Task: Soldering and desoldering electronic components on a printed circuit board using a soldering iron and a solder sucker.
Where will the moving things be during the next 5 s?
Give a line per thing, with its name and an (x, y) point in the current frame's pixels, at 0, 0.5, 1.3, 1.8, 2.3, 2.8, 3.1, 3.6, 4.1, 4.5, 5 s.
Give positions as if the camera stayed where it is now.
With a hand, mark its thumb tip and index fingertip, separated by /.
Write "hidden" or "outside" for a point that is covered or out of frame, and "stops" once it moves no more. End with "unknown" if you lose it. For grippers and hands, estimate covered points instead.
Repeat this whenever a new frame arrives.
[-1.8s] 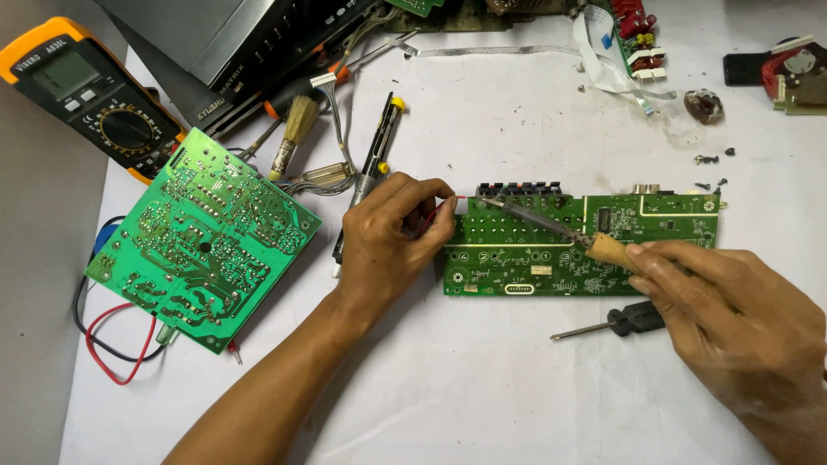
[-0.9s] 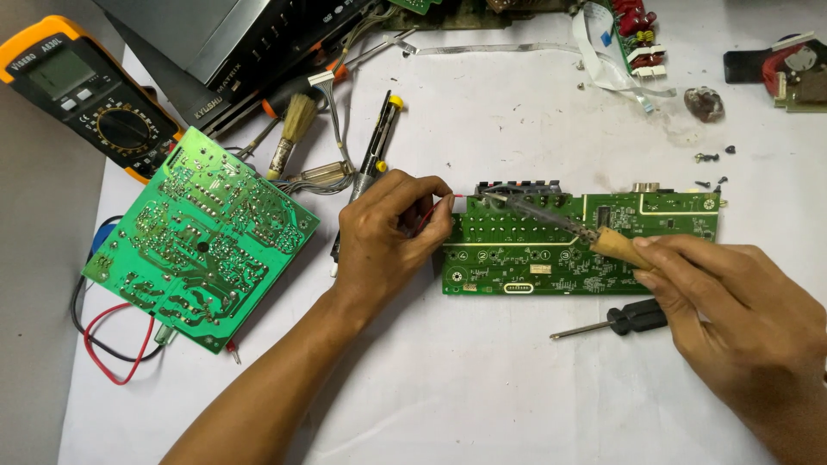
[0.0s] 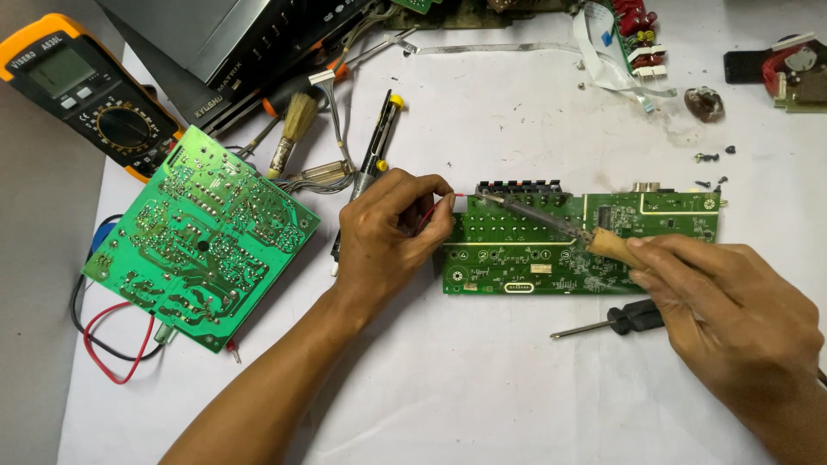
wooden-handled soldering iron: (601, 243) (598, 243) (599, 243) (598, 244) (601, 242) (628, 232) (622, 233) (626, 235) (614, 241) stops
left hand: (445, 197)/(448, 197) (444, 196)/(447, 198) (441, 195)/(443, 196) (442, 196)/(444, 196) (443, 196)/(446, 195) (437, 188)/(436, 190) (437, 188)/(439, 191) (455, 193)/(456, 194) (461, 195)/(459, 200) stops
right hand: (641, 261)/(642, 243) (635, 269)/(638, 244) (630, 273)/(642, 252) (630, 272)/(638, 245) (637, 261)/(638, 238) (668, 261)/(672, 235) (662, 264)/(667, 234) (669, 260)/(672, 238) (654, 260)/(654, 238) stops

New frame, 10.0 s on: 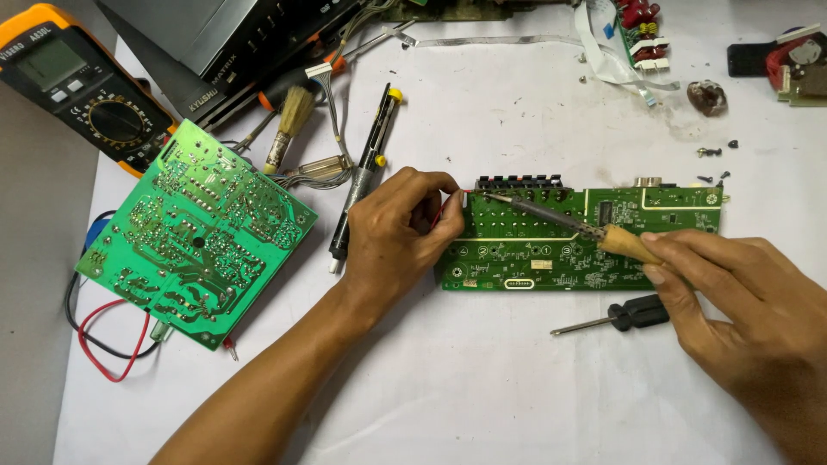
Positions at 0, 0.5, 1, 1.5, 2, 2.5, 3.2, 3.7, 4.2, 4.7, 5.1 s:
right hand: (653, 256)/(653, 239) (651, 257)/(654, 237) (653, 254)/(652, 237) (652, 255)/(650, 235) (651, 269)/(651, 242) (650, 274)/(642, 250) (657, 272)/(637, 258) (650, 268)/(643, 260) stops

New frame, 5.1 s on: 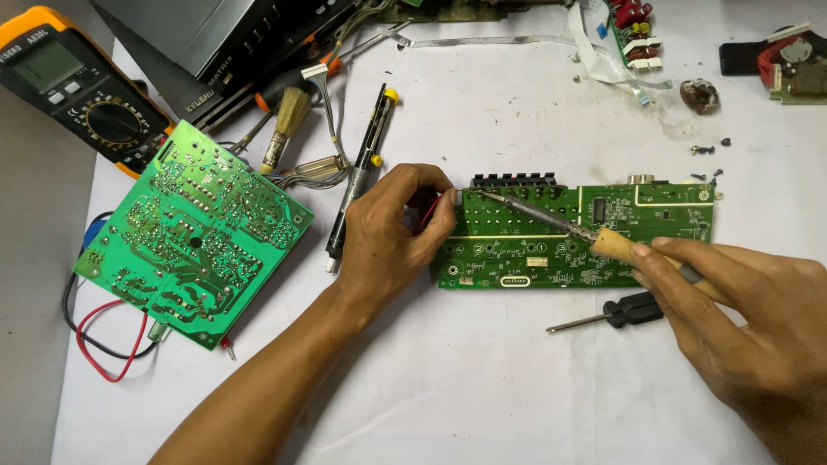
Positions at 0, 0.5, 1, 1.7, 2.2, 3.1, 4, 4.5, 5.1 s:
wooden-handled soldering iron: (603, 242) (605, 241) (604, 241) (609, 243) (604, 242) (609, 238) (621, 200) (612, 208) (609, 213)
right hand: (641, 262)/(639, 250) (642, 263)/(639, 248) (641, 267)/(639, 247) (649, 268)/(652, 239) (644, 272)/(646, 240) (649, 263)/(648, 236) (662, 196)/(655, 190) (662, 204)/(655, 200) (652, 213)/(647, 204)

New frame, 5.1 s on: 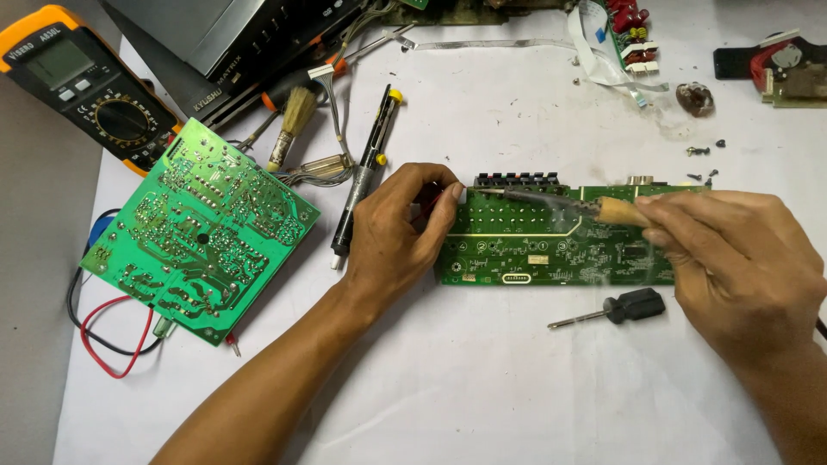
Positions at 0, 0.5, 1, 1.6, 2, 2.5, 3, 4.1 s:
wooden-handled soldering iron: (609, 211) (609, 210) (608, 213) (616, 214) (612, 216) (612, 215) (641, 210) (612, 219)
right hand: (650, 211)/(646, 202) (644, 217)/(644, 202) (649, 207)/(643, 205) (660, 217)/(652, 204) (657, 218)/(652, 206) (652, 220)/(648, 202) (683, 221)/(681, 197) (655, 223)/(652, 211)

